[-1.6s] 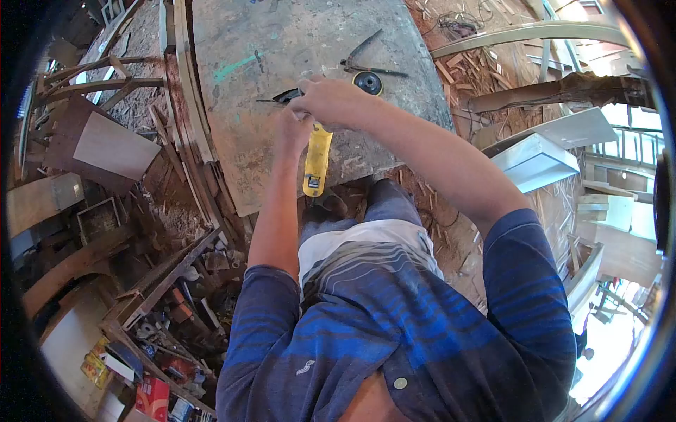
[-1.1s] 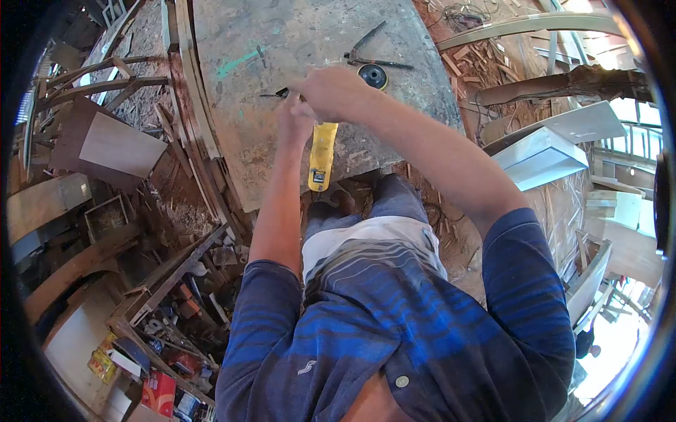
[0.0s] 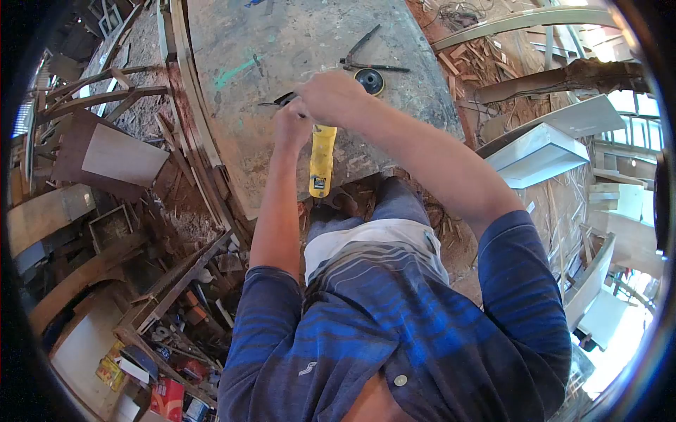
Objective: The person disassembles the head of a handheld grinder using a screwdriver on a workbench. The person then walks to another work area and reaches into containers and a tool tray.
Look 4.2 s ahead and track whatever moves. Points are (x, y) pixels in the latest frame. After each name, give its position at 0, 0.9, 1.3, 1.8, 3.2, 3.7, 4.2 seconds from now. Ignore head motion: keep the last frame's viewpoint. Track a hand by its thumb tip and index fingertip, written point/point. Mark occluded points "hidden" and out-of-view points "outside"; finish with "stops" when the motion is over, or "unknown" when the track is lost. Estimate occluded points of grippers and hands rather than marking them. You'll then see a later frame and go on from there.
green and black screwdriver: (295, 96) (302, 103) (305, 106) (315, 92) (345, 97) (370, 102) (370, 105)
black face mask: (285, 99) (285, 99) (285, 99) (285, 99) (285, 99) (288, 88) (271, 112)
left hand: (313, 112)/(308, 104) (312, 113)/(312, 108) (314, 108)/(310, 99) (311, 101)/(309, 92) (302, 127)/(300, 124) (277, 91)/(271, 86) (253, 115)/(248, 113)
right hand: (315, 115)/(311, 105) (323, 113)/(317, 101) (319, 104)/(316, 94) (318, 83)/(312, 74) (357, 98)/(354, 88) (385, 106)/(383, 96) (383, 109)/(383, 98)

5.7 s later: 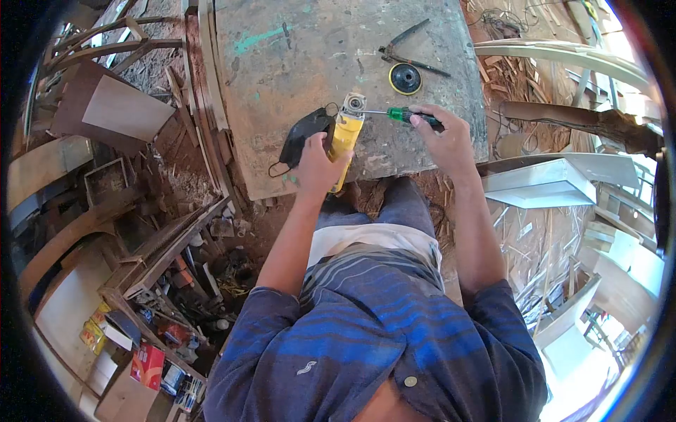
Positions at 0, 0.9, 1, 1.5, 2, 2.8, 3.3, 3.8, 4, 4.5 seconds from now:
yellow angle grinder: (344, 140) (374, 148) (374, 147) (369, 142) stops
green and black screwdriver: (399, 114) (435, 105) (438, 105) (434, 117) (426, 106) (420, 106) (413, 105) (392, 101) (406, 104) (406, 101)
left hand: (348, 153)/(323, 135) (382, 167)/(379, 149) (373, 165)/(364, 144) (375, 152)/(359, 133) stops
right hand: (416, 120)/(416, 109) (456, 115)/(456, 104) (460, 116)/(461, 105) (450, 125)/(455, 113) (441, 111)/(445, 99) (411, 108)/(424, 119) (418, 115)/(416, 107) (395, 102)/(391, 79) (412, 110)/(418, 86) (411, 104)/(410, 85)

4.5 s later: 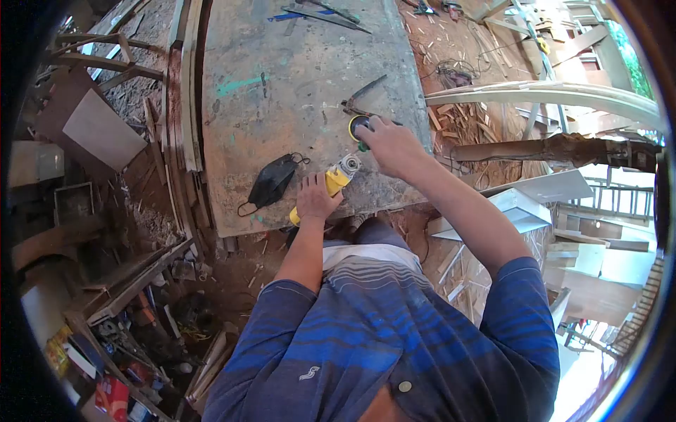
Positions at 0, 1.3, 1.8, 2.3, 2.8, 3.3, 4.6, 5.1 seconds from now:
green and black screwdriver: (363, 146) (366, 146) (369, 145) (390, 185) (402, 180) (391, 183) (364, 169) (361, 169)
right hand: (367, 148)/(367, 132) (365, 152)/(358, 130) (368, 151)/(357, 133) (371, 171)/(376, 157) (394, 187)/(392, 177) (398, 183)/(387, 182) (379, 172)/(379, 169) (374, 158)/(377, 155)

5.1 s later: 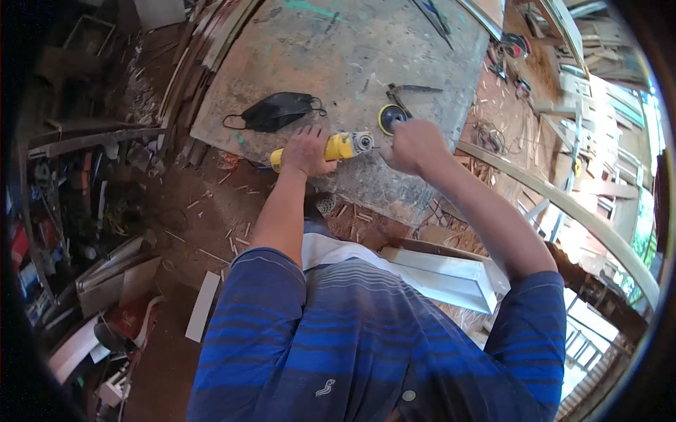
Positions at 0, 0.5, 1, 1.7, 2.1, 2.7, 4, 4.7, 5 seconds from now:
yellow angle grinder: (330, 149) (329, 150) (330, 150) (335, 150) (335, 150) (350, 156) (400, 190) stops
green and black screwdriver: (381, 148) (390, 150) (398, 152) (402, 149) (400, 149) (402, 150) (399, 155) (404, 148) (405, 145)
left hand: (332, 161)/(325, 133) (333, 162)/(327, 138) (334, 161)/(325, 136) (334, 162)/(326, 138) (335, 162)/(326, 138) (345, 155)/(339, 127) (385, 145)/(392, 131) (387, 145)/(387, 131) (394, 148)/(394, 134)
right hand: (398, 146)/(402, 146) (387, 157)/(390, 156) (403, 145)/(418, 136) (408, 152)/(412, 137) (408, 157)/(408, 138) (412, 156)/(409, 139) (411, 170)/(409, 154) (405, 165)/(412, 148) (406, 167)/(417, 148)

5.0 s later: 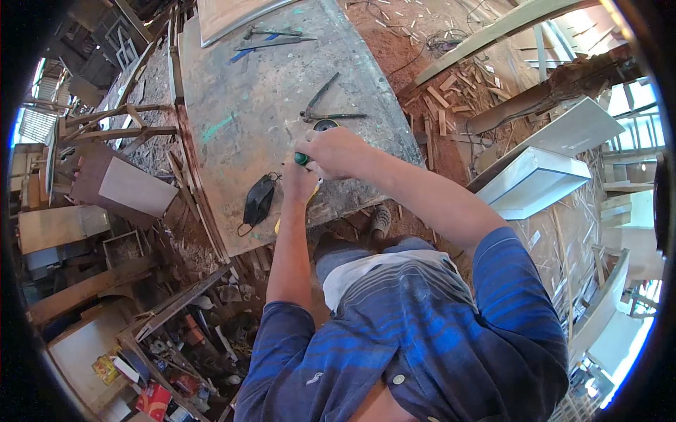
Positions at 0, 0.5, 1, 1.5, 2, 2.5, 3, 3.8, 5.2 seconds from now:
yellow angle grinder: (314, 190) (314, 190) (314, 190) (314, 190) (305, 190) (298, 189) stops
green and black screwdriver: (302, 158) hidden hidden hidden (360, 134) (322, 154) (318, 165) stops
left hand: (318, 159)/(311, 150) (317, 162)/(315, 149) (326, 163)/(318, 149) (321, 161)/(316, 148) (305, 186)/(289, 175) (311, 197)/(294, 188) stops
right hand: (311, 172)/(307, 153) (318, 162)/(301, 151) (322, 164)/(308, 154) (313, 158)/(306, 149) (373, 139)/(373, 131) (334, 169)/(331, 160) (299, 150)/(302, 145) (311, 160)/(308, 155) (317, 158)/(320, 152)

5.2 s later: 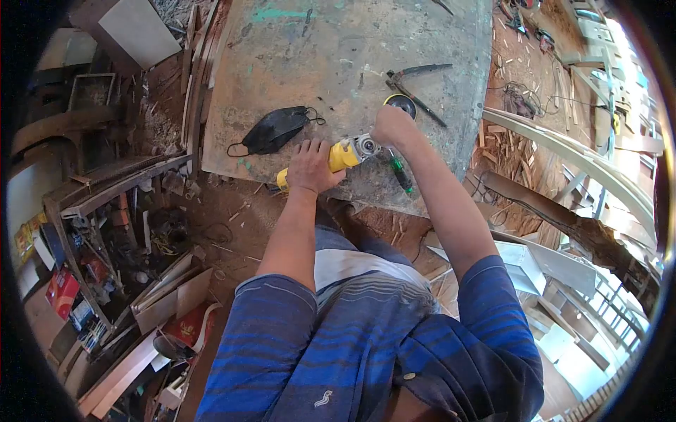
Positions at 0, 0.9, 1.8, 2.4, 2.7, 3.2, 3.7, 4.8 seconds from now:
green and black screwdriver: (397, 166) (397, 166) (424, 150) (413, 136) (411, 132) (383, 134) hidden (402, 139)
left hand: (341, 170)/(327, 150) (344, 169)/(330, 150) (370, 136)/(377, 130) (375, 131)/(381, 128) (377, 135)/(379, 131) (388, 144)/(391, 129) (386, 136)/(388, 127) (308, 123)/(309, 114)
right hand: (378, 134)/(383, 129) (387, 185)/(405, 170) (413, 160)/(436, 147) (402, 148)/(423, 137) (405, 146)/(425, 127) (392, 165)/(396, 141) (380, 143)/(380, 130) (403, 170)/(416, 157)

